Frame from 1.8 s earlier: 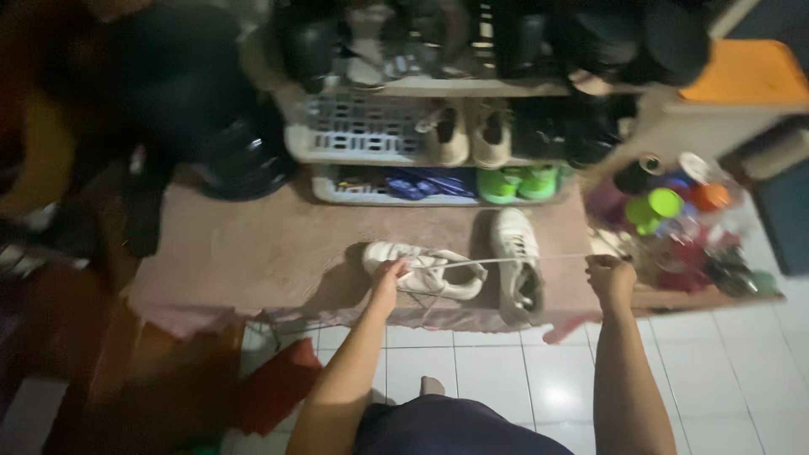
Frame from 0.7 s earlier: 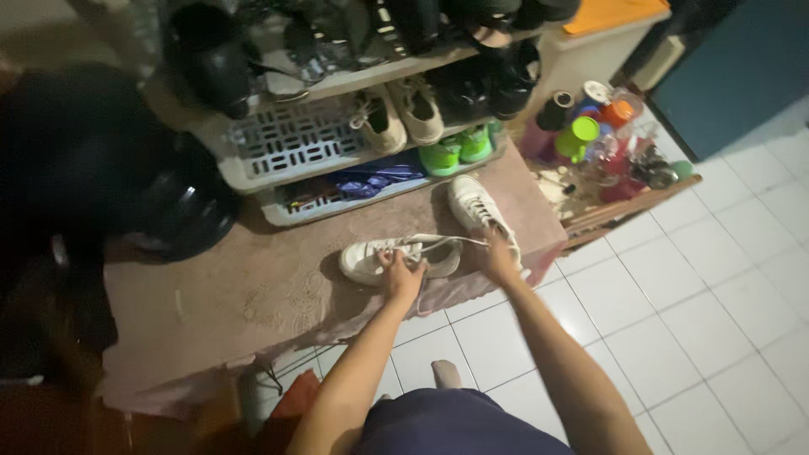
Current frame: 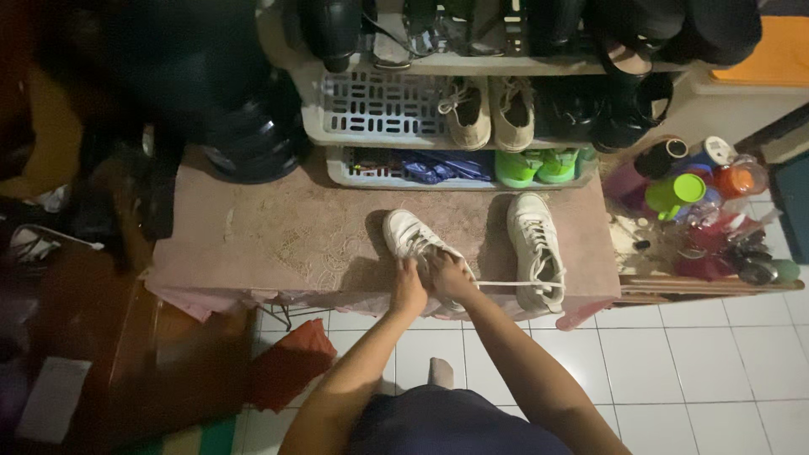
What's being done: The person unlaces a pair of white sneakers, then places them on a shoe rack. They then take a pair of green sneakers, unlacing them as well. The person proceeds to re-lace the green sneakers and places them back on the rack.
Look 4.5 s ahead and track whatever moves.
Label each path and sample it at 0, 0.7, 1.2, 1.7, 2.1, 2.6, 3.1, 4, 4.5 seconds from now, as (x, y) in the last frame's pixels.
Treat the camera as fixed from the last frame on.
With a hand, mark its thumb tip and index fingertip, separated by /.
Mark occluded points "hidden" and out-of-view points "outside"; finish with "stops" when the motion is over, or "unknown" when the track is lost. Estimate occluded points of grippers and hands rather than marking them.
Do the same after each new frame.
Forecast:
white sneaker: (426, 253) (425, 252) (424, 255) (418, 278) (418, 278) (415, 256) (417, 254) (415, 255) (407, 252)
white shoelace: (487, 282) (476, 262) (498, 243) (507, 267) (428, 273) (414, 258) (412, 255) (409, 257) (367, 241)
left hand: (420, 280)/(412, 254) (438, 274)/(419, 268) (419, 271)/(415, 257) (407, 259)/(401, 259) (407, 257)/(407, 259) (401, 247)/(405, 249) (400, 247)/(405, 246) (385, 248)/(389, 250) (298, 221)/(300, 226)
right hand: (428, 280)/(426, 259) (524, 245)/(521, 246) (653, 221)/(645, 223) (580, 237)/(576, 234) (445, 261)/(441, 257) (427, 244)/(426, 243) (417, 240)/(422, 242) (433, 243)/(433, 238) (439, 240)/(447, 233)

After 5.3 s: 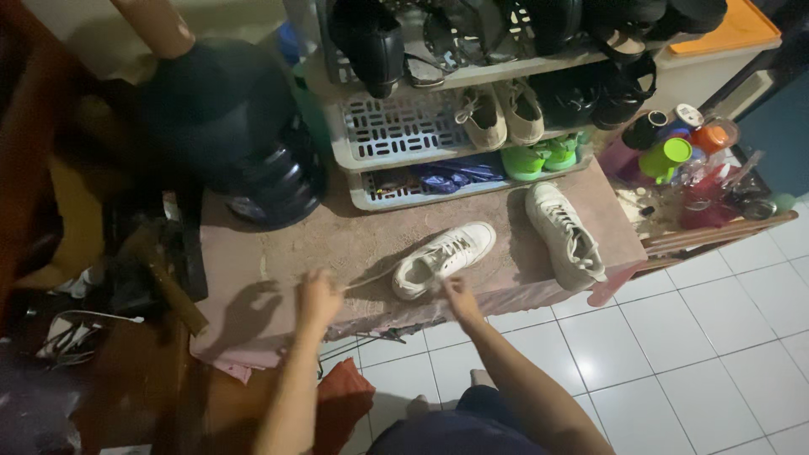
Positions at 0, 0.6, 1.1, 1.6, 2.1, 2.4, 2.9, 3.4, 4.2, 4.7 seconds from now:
white sneaker: (444, 259) (444, 259) (444, 259) (444, 259) (444, 259) (444, 259) (447, 256) (446, 255) (425, 275) (427, 273)
white shoelace: (392, 269) (434, 276) (468, 269) (459, 262) (468, 248) (465, 253) (451, 255) (448, 253) (420, 271) (346, 251)
left hand: (339, 283)/(330, 273) (433, 269)/(440, 277) (468, 297)/(467, 306) (417, 286)/(419, 285) (464, 258)/(465, 244) (459, 255)/(451, 246) (443, 259)/(444, 255) (442, 268)/(442, 266) (384, 253)/(389, 253) (242, 210)/(241, 213)
right hand: (444, 281)/(450, 281) (431, 302)/(429, 308) (483, 238)/(472, 243) (514, 222)/(508, 224) (472, 256)/(464, 249) (476, 256)/(473, 255) (461, 260)/(461, 262) (453, 266)/(457, 263) (464, 252)/(458, 265) (439, 296)/(448, 287)

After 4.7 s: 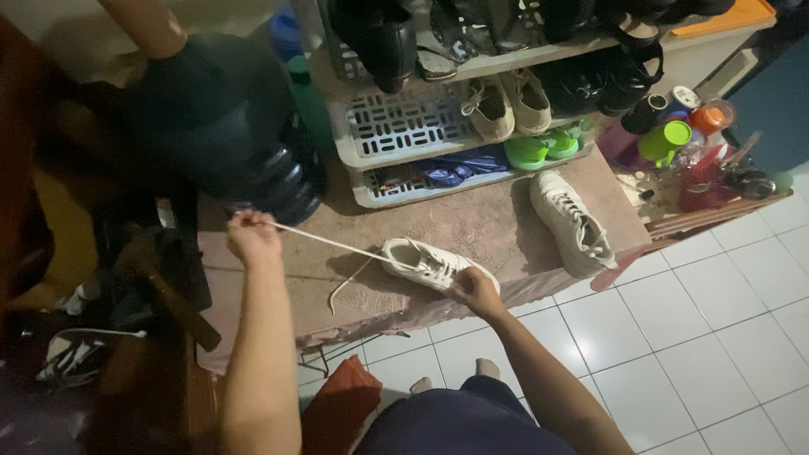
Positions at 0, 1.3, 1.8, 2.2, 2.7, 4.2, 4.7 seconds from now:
white sneaker: (437, 269) (455, 256) (466, 246) (466, 246) (467, 256) (456, 257) (454, 254)
white shoelace: (354, 250) (449, 254) (474, 251) (496, 229) (479, 205) (448, 247) (451, 245)
left hand: (245, 213)/(245, 215) (446, 276)/(444, 277) (507, 285)/(499, 289) (534, 287)/(532, 278) (455, 221)/(452, 225) (442, 255)/(439, 256) (449, 256)/(444, 261)
right hand: (451, 291)/(459, 282) (467, 277)/(480, 269) (493, 240)/(496, 251) (518, 191)/(517, 204) (519, 163)/(509, 166) (460, 268)/(458, 262) (459, 261)/(456, 256)

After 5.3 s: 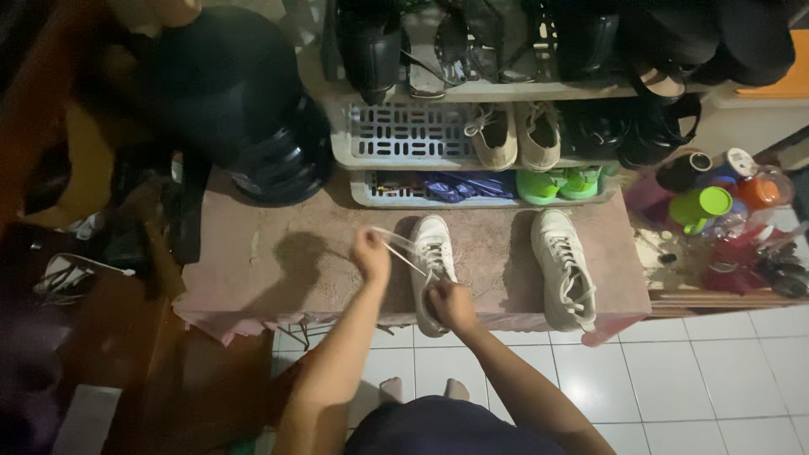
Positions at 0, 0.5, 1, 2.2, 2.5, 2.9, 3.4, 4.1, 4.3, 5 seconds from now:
white shoelace: (406, 253) (411, 262) (480, 275) (405, 281) (433, 273) (456, 261) (470, 263) (461, 259) (462, 259) (454, 261)
left hand: (374, 232)/(375, 230) (378, 243)/(381, 251) (425, 283)/(404, 257) (376, 255)/(374, 257) (411, 276)/(406, 269) (452, 250)/(455, 258) (421, 218)/(424, 224) (446, 282)/(445, 276) (445, 280)/(444, 274) (451, 280)/(449, 283)
right hand: (432, 290)/(433, 287) (450, 281)/(454, 288) (560, 278)/(561, 284) (444, 305)/(453, 296) (454, 277)/(453, 285) (466, 265)/(466, 276) (507, 295)/(506, 293) (476, 268)/(473, 264) (473, 268)/(469, 265) (465, 263)/(460, 265)

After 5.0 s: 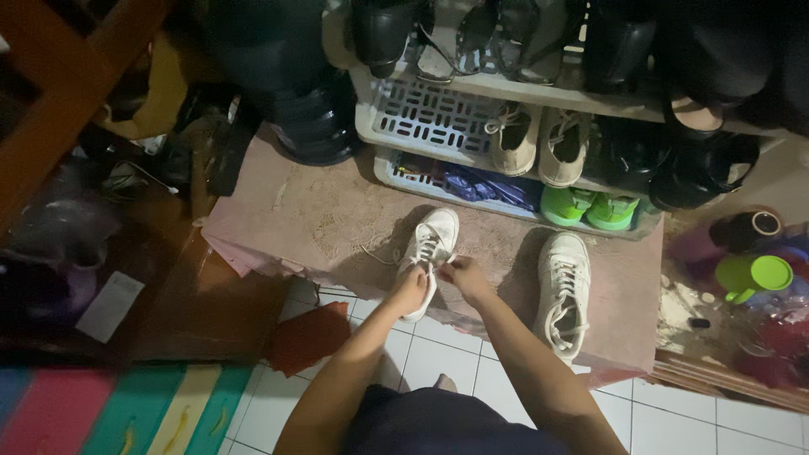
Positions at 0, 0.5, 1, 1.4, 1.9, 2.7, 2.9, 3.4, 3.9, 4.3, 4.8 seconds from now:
white sneaker: (427, 260) (423, 266) (415, 284) (410, 276) (422, 265) (419, 271) (420, 272) (418, 268) (413, 267) (408, 262) (405, 270)
white sneaker: (564, 296) (564, 296) (564, 296) (564, 296) (564, 296) (564, 296) (564, 296) (564, 296) (564, 296) (564, 296) (548, 307)
white shoelace: (434, 259) (404, 269) (346, 315) (332, 324) (393, 317) (420, 250) (430, 228) (418, 265) (408, 260) (401, 257) (399, 259)
left hand: (425, 276)/(425, 279) (366, 259)/(366, 263) (300, 292)/(299, 299) (296, 307)/(296, 313) (387, 348)/(390, 347) (416, 286)/(415, 281) (421, 270)/(420, 270) (414, 262)/(424, 248) (404, 299)/(414, 275) (386, 302)/(398, 279) (386, 335)/(389, 297)
right hand: (442, 263)/(439, 264) (442, 272)/(445, 266) (417, 306)/(432, 286) (390, 297)/(396, 286) (406, 273)/(409, 270) (408, 219)/(423, 229) (448, 214)/(451, 219) (432, 282)/(432, 278) (421, 287)/(419, 280) (416, 290)/(420, 284) (514, 361)/(541, 337)

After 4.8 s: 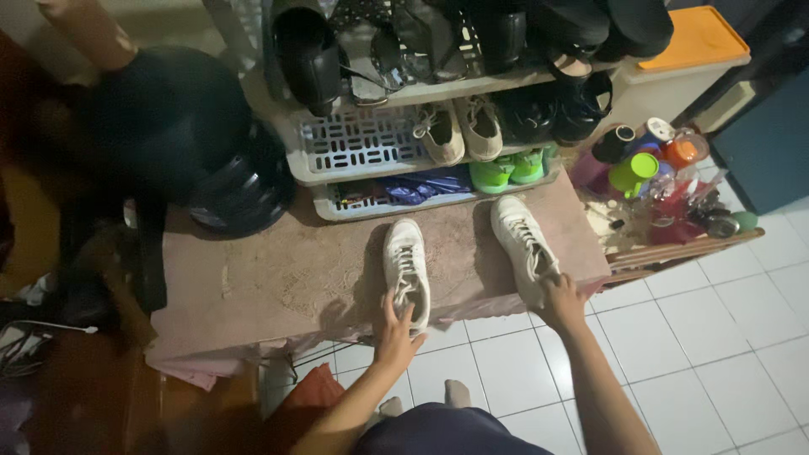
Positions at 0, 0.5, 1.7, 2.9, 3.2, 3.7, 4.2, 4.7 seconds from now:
white sneaker: (406, 277) (431, 283) (350, 156) (336, 150) stops
white sneaker: (527, 253) (486, 279) (396, 148) (383, 146) stops
white shoelace: (404, 265) (431, 271) hidden hidden hidden hidden hidden hidden
left hand: (425, 336)/(412, 302) (450, 335)/(444, 321) (371, 179)/(362, 163) (458, 175)/(443, 153) (462, 167)/(449, 151) (450, 160)/(448, 157) (458, 181)/(440, 169) (452, 166)/(445, 158)
right hand: (532, 303)/(542, 274) (485, 336)/(484, 319) (395, 178)/(388, 152) (487, 170)/(493, 138) (501, 160)/(501, 142) (497, 162)/(504, 151) (489, 165)/(500, 148) (495, 160)/(501, 147)

